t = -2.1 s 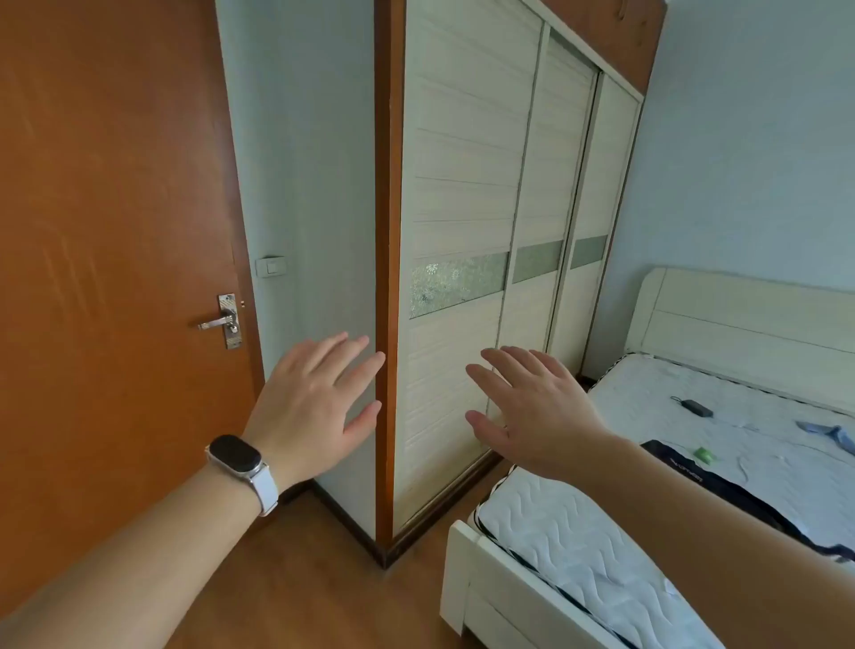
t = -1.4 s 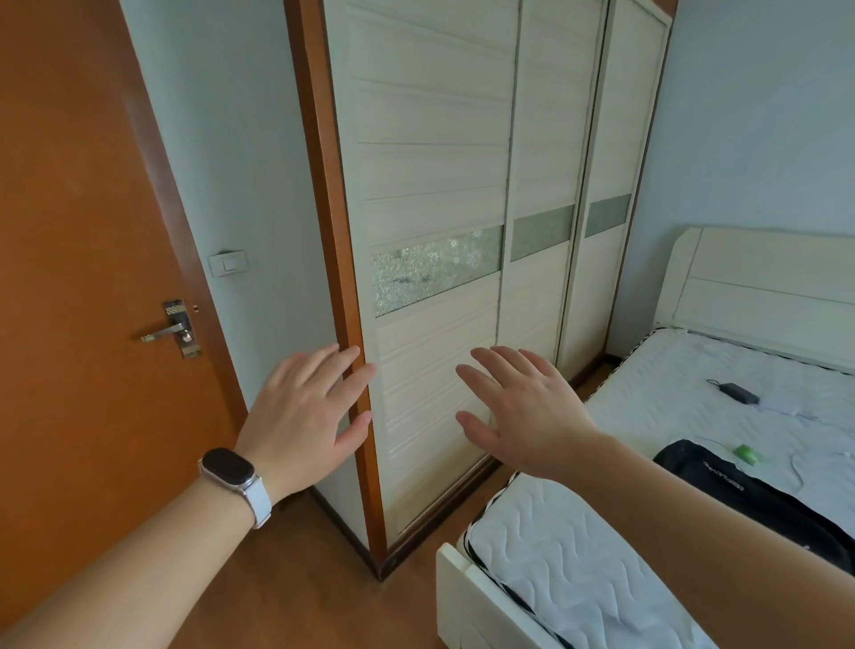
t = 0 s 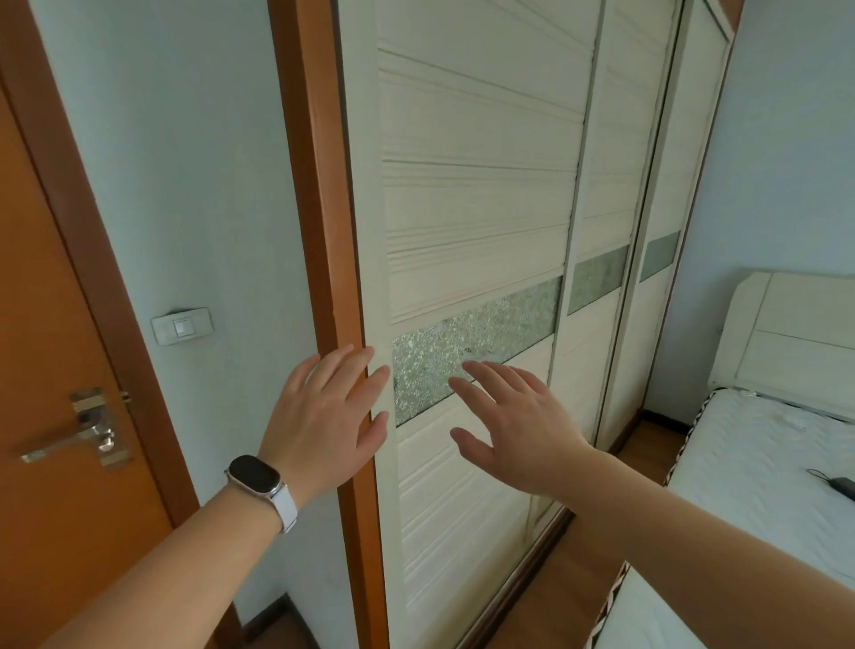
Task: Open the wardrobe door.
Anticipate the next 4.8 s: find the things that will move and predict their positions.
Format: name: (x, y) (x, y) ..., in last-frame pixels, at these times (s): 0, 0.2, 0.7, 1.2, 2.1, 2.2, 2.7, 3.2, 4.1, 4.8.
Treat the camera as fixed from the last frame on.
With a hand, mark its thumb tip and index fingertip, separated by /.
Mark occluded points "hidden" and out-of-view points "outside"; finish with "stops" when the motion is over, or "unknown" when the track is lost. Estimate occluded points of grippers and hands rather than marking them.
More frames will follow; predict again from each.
white sliding wardrobe door: (478, 277) (478, 277) (478, 277) (477, 282) (486, 282) (492, 279) (515, 272) (535, 265) (566, 256) (573, 251)
left hand: (380, 414)/(375, 377) (390, 376)/(387, 345) (421, 305)/(418, 279) (412, 298)/(403, 277) (430, 290)/(423, 276) (436, 286)/(429, 275) (462, 276)/(459, 262) (490, 272)/(490, 255) (527, 260)/(523, 246) (539, 260)/(535, 248)
right hand: (456, 428)/(458, 380) (444, 389)/(449, 350) (432, 318)/(438, 287) (412, 298)/(423, 268) (426, 292)/(435, 266) (434, 290)/(442, 264) (469, 281)/(476, 257) (497, 272)/(503, 251) (529, 261)/(536, 246) (544, 259)/(547, 242)

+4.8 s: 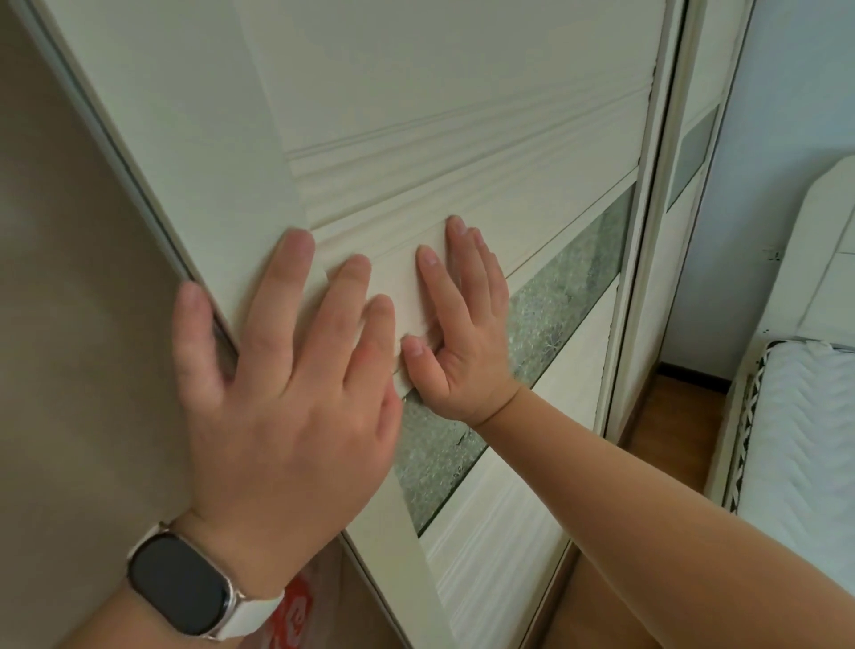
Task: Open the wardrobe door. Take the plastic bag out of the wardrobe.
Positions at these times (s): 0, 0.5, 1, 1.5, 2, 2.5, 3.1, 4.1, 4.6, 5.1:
white sliding wardrobe door: (528, 223) (566, 199) (589, 181) (593, 189) (593, 189) (593, 189) (593, 189) hidden hidden hidden
white plastic bag with red print: (290, 618) (290, 618) (290, 618) (290, 618) (290, 618) (290, 618) (290, 618) (290, 618) (307, 573) (251, 605)
left hand: (371, 347)/(354, 296) (474, 273)/(459, 234) (524, 240)/(502, 212) (524, 293)/(526, 249) (414, 463)/(409, 407) (235, 625)/(230, 572) outside outside outside outside
right hand: (409, 315)/(423, 240) (491, 255)/(499, 199) (529, 226)/(536, 178) (533, 266)/(535, 221) (463, 449)/(460, 397) (282, 595)/(272, 541) (236, 648)/(226, 626) outside outside outside

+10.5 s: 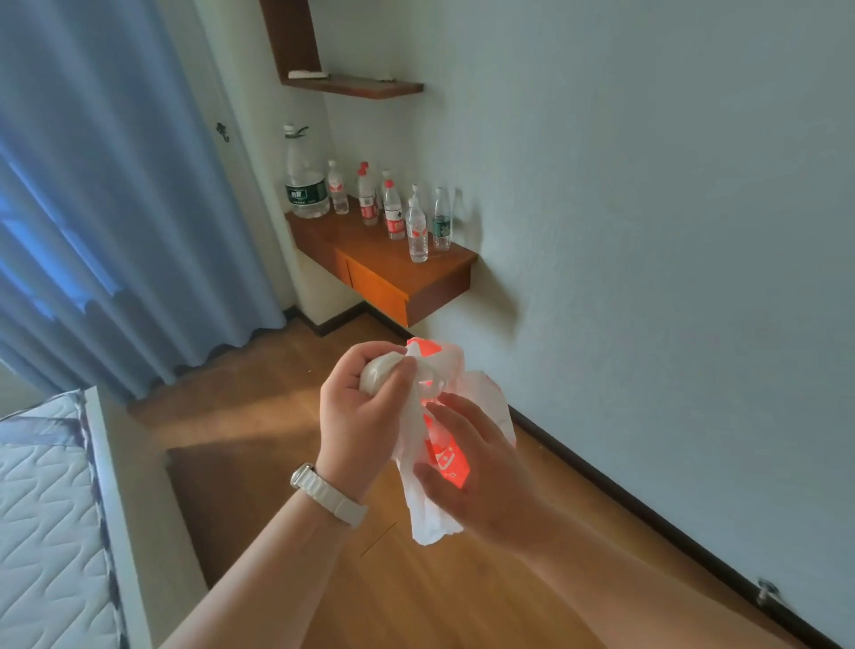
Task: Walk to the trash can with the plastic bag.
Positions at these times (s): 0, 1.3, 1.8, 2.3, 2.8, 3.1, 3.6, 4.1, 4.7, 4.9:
white plastic bag with red print: (434, 428) (224, 232) (175, 224) (107, 205) (77, 192) (58, 180) outside outside outside outside
left hand: (403, 362)/(404, 355) (190, 199)/(190, 194) (147, 198)/(146, 193) (79, 179)/(78, 180) (50, 171)/(48, 173) (25, 157)/(23, 157) outside outside outside outside
right hand: (416, 460)/(428, 403) (222, 249)/(216, 229) (172, 234)/(167, 220) (104, 213)/(99, 204) (76, 201)/(67, 195) (56, 192)/(42, 187) outside outside outside outside

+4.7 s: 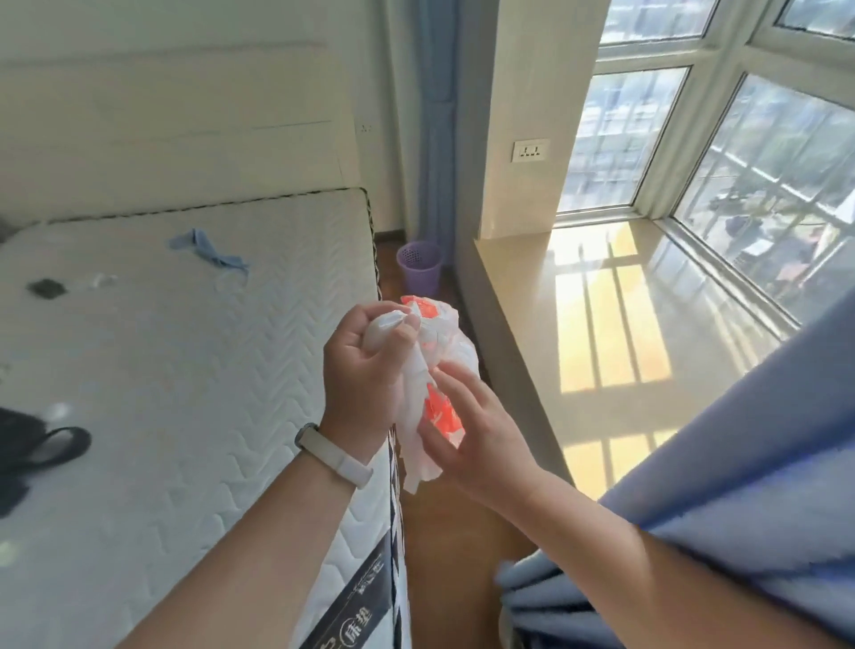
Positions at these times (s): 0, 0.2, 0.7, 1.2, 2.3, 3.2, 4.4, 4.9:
white plastic bag with red print: (427, 381) (477, 322) (507, 254) (432, 189) (404, 121) (407, 120) (411, 232) (416, 244)
left hand: (411, 314)/(410, 314) (459, 256)/(457, 254) (486, 185)/(483, 186) (415, 142)/(414, 144) (397, 90)/(397, 86) (401, 104)/(401, 105) (411, 217)/(411, 217) (420, 232)/(421, 230)
right hand: (422, 415)/(431, 365) (464, 352)/(469, 309) (493, 280)/(497, 241) (425, 205)/(430, 182) (401, 131)/(403, 122) (402, 122)/(406, 125) (414, 231)/(414, 227) (417, 245)/(416, 245)

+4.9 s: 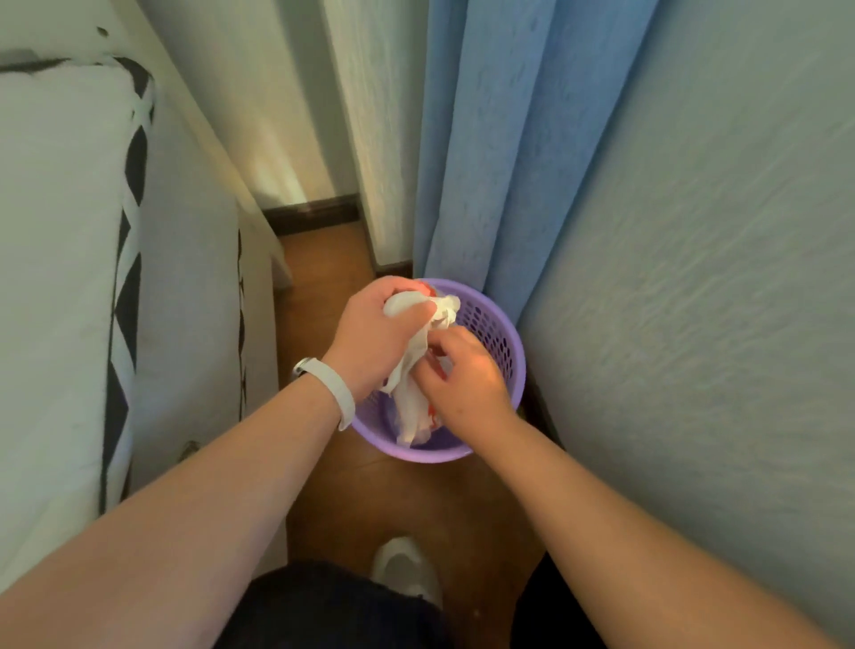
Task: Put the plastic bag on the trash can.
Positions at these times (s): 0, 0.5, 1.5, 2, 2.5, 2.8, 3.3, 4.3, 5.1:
white plastic bag with red print: (414, 361) (443, 369) (464, 365) (440, 373) (452, 373) (435, 363) (443, 368) (446, 371) (437, 374)
left hand: (430, 303)/(434, 293) (425, 311)/(436, 304) (454, 336)/(436, 257) (429, 278)/(415, 319) (420, 282)/(404, 315) (433, 289)/(422, 316) (404, 288)/(411, 272) (445, 368)/(436, 316) (330, 303)/(337, 301)
right hand: (417, 356)/(414, 349) (464, 355)/(466, 362) (515, 353)/(510, 357) (491, 373)/(482, 370) (519, 346)/(504, 344) (432, 385)/(450, 339) (474, 388)/(477, 397) (477, 429)/(477, 435) (541, 415)/(558, 425)

